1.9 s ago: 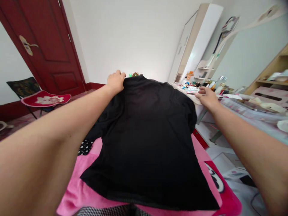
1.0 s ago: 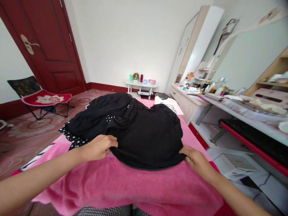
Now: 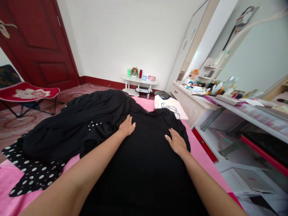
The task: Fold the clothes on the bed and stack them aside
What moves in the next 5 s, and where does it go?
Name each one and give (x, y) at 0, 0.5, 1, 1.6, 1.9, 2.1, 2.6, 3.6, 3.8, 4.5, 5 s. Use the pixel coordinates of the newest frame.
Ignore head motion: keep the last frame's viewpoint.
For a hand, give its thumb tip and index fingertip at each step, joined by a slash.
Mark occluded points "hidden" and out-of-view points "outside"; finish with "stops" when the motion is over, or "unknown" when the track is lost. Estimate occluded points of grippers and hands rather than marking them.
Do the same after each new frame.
black long-sleeved shirt: (146, 157) (146, 144) (142, 141) (137, 158) (137, 158) (137, 158) (135, 155) (140, 147) (140, 147) (144, 156) hidden
left hand: (135, 122)/(132, 117) (135, 121)/(132, 116) (135, 121)/(133, 116) (136, 125)/(134, 119) (129, 141)/(130, 134) (108, 141)/(115, 129) (80, 90)/(79, 92) (138, 110)/(135, 106) (139, 111)/(137, 108) (142, 133)/(141, 125) (142, 133)/(141, 125)
right hand: (167, 135)/(169, 130) (158, 118)/(156, 117) (146, 116)/(148, 113) (145, 129)/(150, 123) (146, 130)/(150, 124) (146, 130)/(150, 124) (148, 130)/(150, 124) (148, 129)/(150, 124) (149, 128)/(150, 124) (167, 128)/(164, 124) unknown

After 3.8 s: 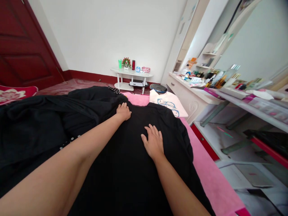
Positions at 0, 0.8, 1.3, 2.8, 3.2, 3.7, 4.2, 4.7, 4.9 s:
black long-sleeved shirt: (135, 156) (140, 171) hidden (138, 166) (138, 166) (138, 166) (138, 166) (138, 166) (135, 167)
left hand: (132, 112)/(130, 108) (135, 143)/(134, 131) (135, 143)/(134, 131) (134, 141)/(133, 130) (132, 142)/(126, 129) (116, 134)/(112, 125) (135, 156)/(132, 140) (55, 136)/(63, 117) (38, 118)/(25, 101)
right hand: (144, 135)/(145, 128) (166, 134)/(162, 129) unknown

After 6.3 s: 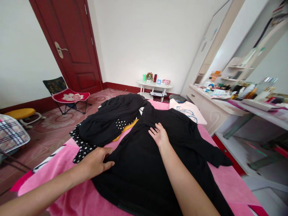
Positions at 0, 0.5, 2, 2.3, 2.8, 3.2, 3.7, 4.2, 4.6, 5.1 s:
black long-sleeved shirt: (158, 156) (169, 154) (176, 149) (172, 143) (169, 140) (170, 141) (171, 144) (170, 157) stops
left hand: (112, 162)/(109, 162) (152, 175)/(155, 171) (162, 138)/(160, 130) (162, 137)/(160, 129) (160, 136)/(155, 124) (159, 136)/(154, 125) (160, 136)/(155, 126) (156, 134)/(157, 127) (154, 156)/(159, 146) outside/(142, 198)
right hand: (156, 125)/(160, 122) (174, 119)/(174, 114) (187, 133)/(182, 128) (157, 113)/(158, 110) (151, 104)/(150, 103) (153, 107)/(153, 108) (159, 114)/(161, 114) (161, 135)/(160, 129) (174, 194)/(167, 179) outside/(162, 214)

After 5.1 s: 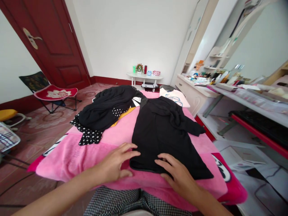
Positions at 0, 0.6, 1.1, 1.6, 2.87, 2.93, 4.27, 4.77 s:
left hand: (131, 172)/(140, 154) (142, 179)/(139, 173) (154, 121)/(154, 118) (153, 121)/(156, 122) (142, 112)/(143, 110) (142, 112)/(143, 110) (147, 103)/(149, 101) (152, 108)/(154, 105)
right hand: (166, 174)/(155, 162) (166, 176)/(163, 170) (180, 132)/(180, 133) (188, 122)/(191, 119) (153, 155)/(148, 152) (149, 156)/(146, 151) (154, 121)/(158, 116) (155, 120)/(159, 116)

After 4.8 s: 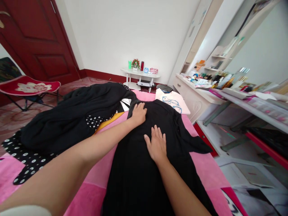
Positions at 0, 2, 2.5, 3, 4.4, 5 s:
black long-sleeved shirt: (148, 149) hidden (154, 157) (152, 168) (142, 168) (139, 162)
left hand: (144, 115)/(147, 111) (144, 141)/(145, 130) (144, 141)/(144, 130) (143, 141)/(147, 134) (125, 92)/(130, 90) (149, 134)/(152, 127)

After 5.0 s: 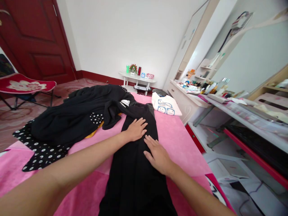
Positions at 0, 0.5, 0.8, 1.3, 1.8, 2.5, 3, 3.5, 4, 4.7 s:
black long-sleeved shirt: (137, 153) (139, 142) (142, 140) (141, 137) (139, 146) (139, 146) (136, 149) stops
left hand: (146, 130)/(149, 124) (146, 130)/(148, 124) (145, 129)/(148, 122) (145, 129)/(147, 123) (141, 123)/(145, 121) (120, 126)/(125, 123) (112, 122)/(111, 120) (110, 121)/(112, 120) (137, 166)/(138, 178) (122, 132)/(126, 125)
right hand: (147, 150)/(144, 141) (152, 107)/(150, 106) (150, 109)/(150, 109) (146, 108)/(145, 106) (145, 112)/(146, 110) (146, 125)/(149, 120) stops

